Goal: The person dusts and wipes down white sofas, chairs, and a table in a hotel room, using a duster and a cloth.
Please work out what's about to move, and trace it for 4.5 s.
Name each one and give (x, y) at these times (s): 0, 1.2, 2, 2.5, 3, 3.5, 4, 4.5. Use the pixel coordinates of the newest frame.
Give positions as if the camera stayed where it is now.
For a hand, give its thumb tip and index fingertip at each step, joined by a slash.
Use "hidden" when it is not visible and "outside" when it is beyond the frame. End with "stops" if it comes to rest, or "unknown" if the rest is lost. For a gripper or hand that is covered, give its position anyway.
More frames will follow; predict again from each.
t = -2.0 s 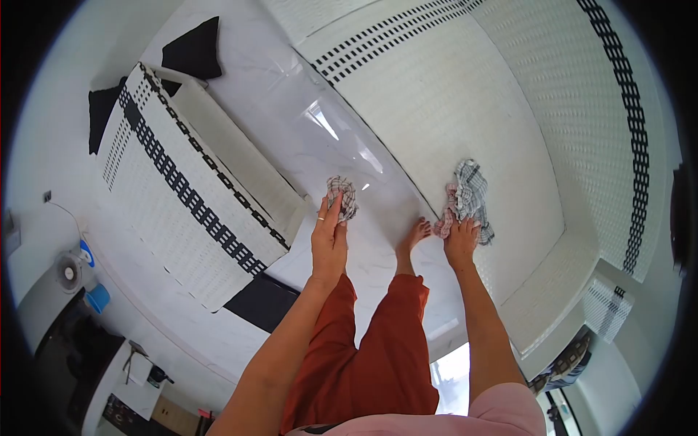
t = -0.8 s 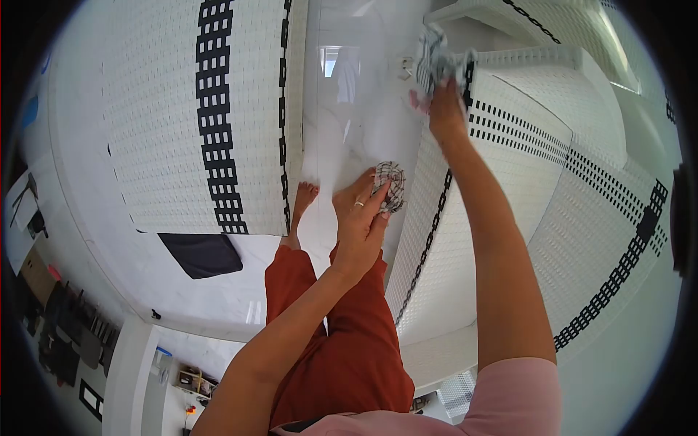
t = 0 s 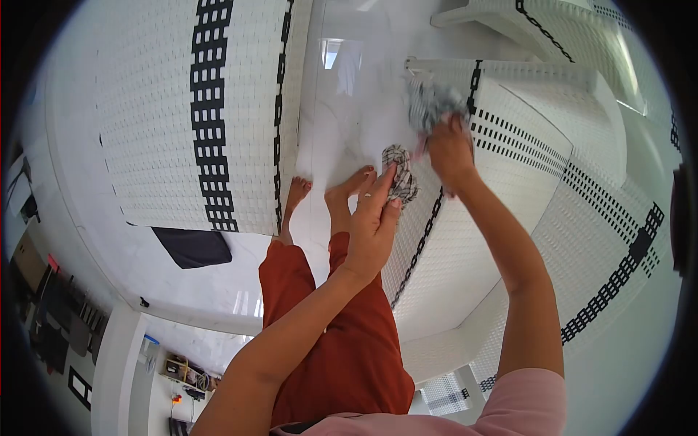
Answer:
small beige plaid cloth: (400, 174) (588, 74) (550, 78) outside (435, 31) (427, 60) (469, 23) (626, 85)
pink and grey checked cloth: (436, 111) (618, 91) (581, 49) (555, 86) (499, 65) (447, 53) (516, 45) (611, 101)
left hand: (397, 202)/(391, 166) (586, 98)/(587, 64) (538, 52)/(529, 49) outside (410, 16)/(425, 22) (405, 48)/(412, 51) (454, 13)/(452, 10) (625, 86)/(626, 82)
right hand: (439, 142)/(435, 128) (602, 92)/(608, 75) (583, 52)/(562, 35) (560, 90)/(548, 86) (540, 83)/(524, 81) (437, 57)/(438, 68) (532, 59)/(515, 60) (615, 110)/(610, 116)

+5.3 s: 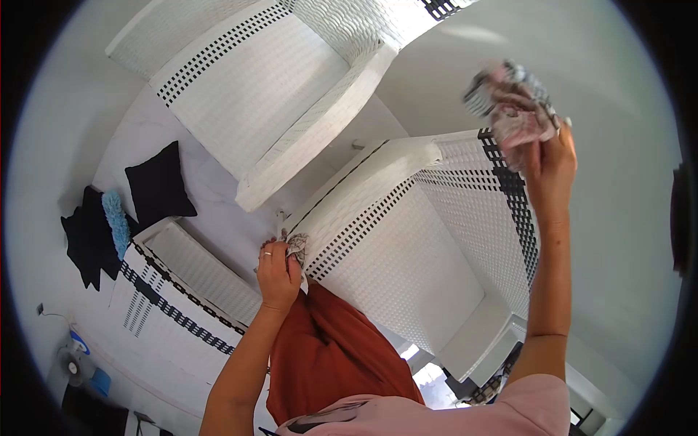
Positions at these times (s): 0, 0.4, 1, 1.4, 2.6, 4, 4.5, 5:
small beige plaid cloth: (294, 246) (294, 247) (296, 250) (296, 252) (555, 299) (464, 388) (397, 433) (435, 411)
pink and grey checked cloth: (513, 107) (455, 127) (416, 163) (554, 195) (553, 320) (464, 371) (454, 391) (475, 398)
left hand: (291, 259)/(287, 248) (290, 258)/(287, 247) (293, 258)/(287, 248) (291, 256)/(291, 247) (555, 299)/(560, 297) (470, 383)/(465, 385) (402, 431)/(393, 431) (438, 411)/(437, 406)
right hand: (524, 133)/(522, 121) (440, 139)/(440, 138) (442, 184)/(442, 164) (546, 210)/(561, 199) (550, 324)/(554, 322) (456, 383)/(455, 381) (454, 396)/(456, 392) (476, 402)/(479, 397)

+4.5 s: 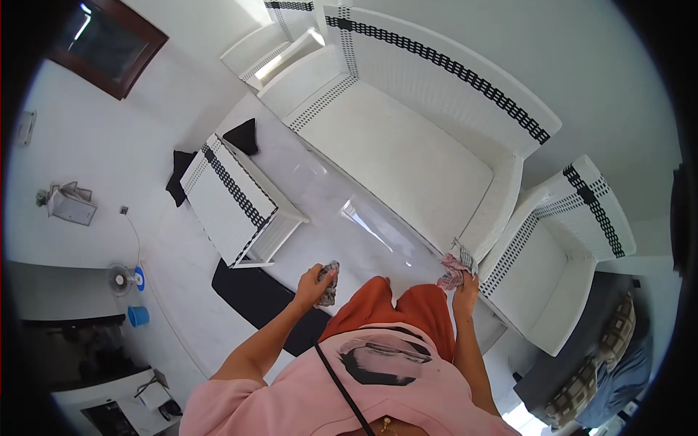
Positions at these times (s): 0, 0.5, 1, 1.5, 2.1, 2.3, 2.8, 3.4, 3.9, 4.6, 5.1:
small beige plaid cloth: (328, 282) (411, 277) (480, 302) (486, 279) (466, 297) (455, 319) (485, 287) (484, 280) stops
pink and grey checked cloth: (457, 265) (522, 312) (571, 335) (568, 330) (559, 346) (555, 354) (535, 326) (490, 281) (483, 277) (521, 243) (533, 259)
white wicker armchair with black stripes: (544, 251) (544, 251) (544, 251) (548, 269) (533, 281) (528, 287) (537, 293) (532, 282) stops
left hand: (333, 273)/(323, 275) (415, 276)/(412, 266) (485, 296)/(483, 278) (484, 279)/(479, 268) (464, 298)/(461, 286) (453, 319)/(450, 307) (483, 291)/(494, 281) (481, 287)/(490, 281) stops
right hand: (464, 283)/(464, 269) (531, 327)/(532, 313) (565, 342)/(576, 336) (558, 336)/(568, 336) (547, 353)/(558, 353) (542, 362)/(554, 362) (527, 337)/(533, 327) (484, 294)/(486, 281) (480, 284)/(482, 272) (520, 255)/(523, 249) (528, 269)/(532, 262)

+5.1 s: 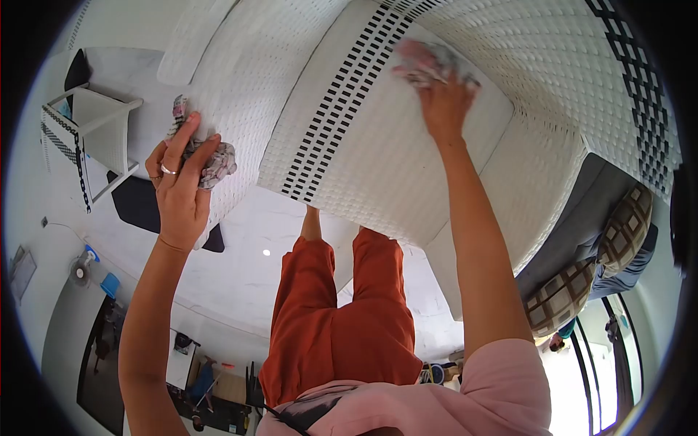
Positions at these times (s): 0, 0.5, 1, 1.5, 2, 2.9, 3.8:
small beige plaid cloth: (205, 150) (207, 151) (208, 153) (208, 154) (208, 153) (195, 153) (151, 231)
pink and grey checked cloth: (433, 65) (424, 218) (347, 208) (439, 197) (373, 113) (292, 170) (177, 234)
left hand: (195, 173)/(212, 140) (198, 174)/(213, 141) (197, 181)/(217, 145) (196, 181)/(215, 145) (195, 178)/(214, 147) (201, 174)/(188, 126) (147, 227)/(153, 226)
right hand: (424, 86)/(432, 72) (402, 226)/(414, 223) (343, 230)/(347, 214) (421, 210)/(431, 207) (367, 137)/(372, 120) (313, 189)/(301, 170) (188, 248)/(186, 235)

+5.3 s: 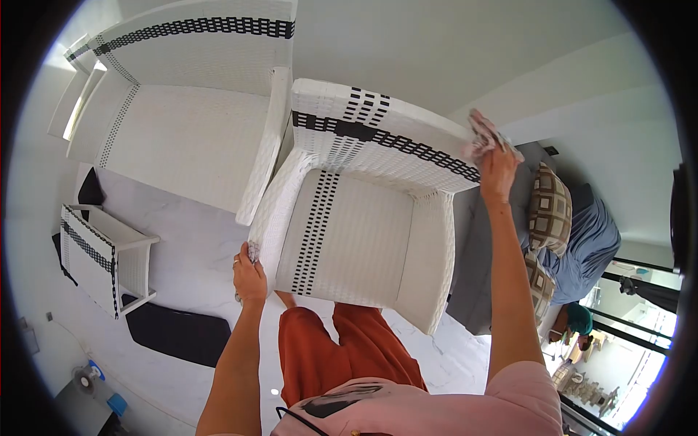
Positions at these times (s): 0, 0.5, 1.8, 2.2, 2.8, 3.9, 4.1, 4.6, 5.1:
small beige plaid cloth: (252, 256) (252, 256) (252, 254) (251, 254) (252, 251) (292, 328) (270, 312) (361, 244) (448, 183)
pink and grey checked cloth: (487, 138) (291, 90) (427, 206) (414, 204) (445, 273) (463, 257) (457, 264) (414, 302) (454, 189)
white wicker armchair with black stripes: (363, 209) (363, 209) (363, 209) (363, 209) (363, 209) (363, 222) (355, 226) (349, 209) (319, 192)
left hand: (256, 262)/(244, 244) (255, 262)/(243, 244) (253, 263)/(244, 244) (254, 263)/(244, 243) (256, 260)/(243, 244) (294, 334)/(279, 321) (275, 319)/(260, 301) (354, 252)/(351, 228) (451, 173)/(429, 165)
right hand: (487, 150)/(491, 134) (304, 116)/(295, 103) (426, 223)/(424, 217) (412, 217)/(411, 215) (440, 287)/(448, 276) (449, 274)/(463, 263) (442, 284)/(452, 272) (402, 301)/(416, 310) (459, 182)/(448, 187)

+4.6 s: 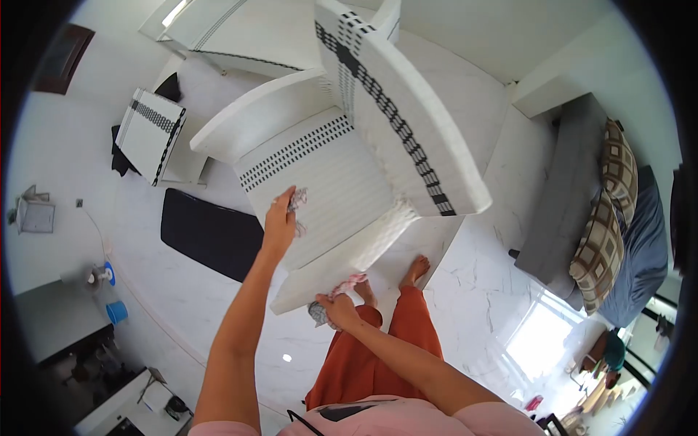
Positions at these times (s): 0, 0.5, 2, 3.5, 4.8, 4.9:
small beige plaid cloth: (298, 207) (358, 169) (317, 137) (339, 96) (333, 99) (324, 126)
pink and grey checked cloth: (336, 298) (458, 202) (360, 94) (392, 176) (346, 57) (356, 94)
white wicker armchair with black stripes: (338, 174) (308, 156) stops
left hand: (287, 211)/(292, 187) (362, 156)/(342, 137) (338, 141)/(286, 141) (356, 132)/(315, 112) (356, 103)/(340, 90) (326, 117)/(322, 109)
right hand: (321, 288)/(334, 307) (468, 197)/(453, 197) (358, 96)/(355, 101) (383, 179)/(380, 179) (354, 84)/(345, 51) (368, 124)/(357, 84)

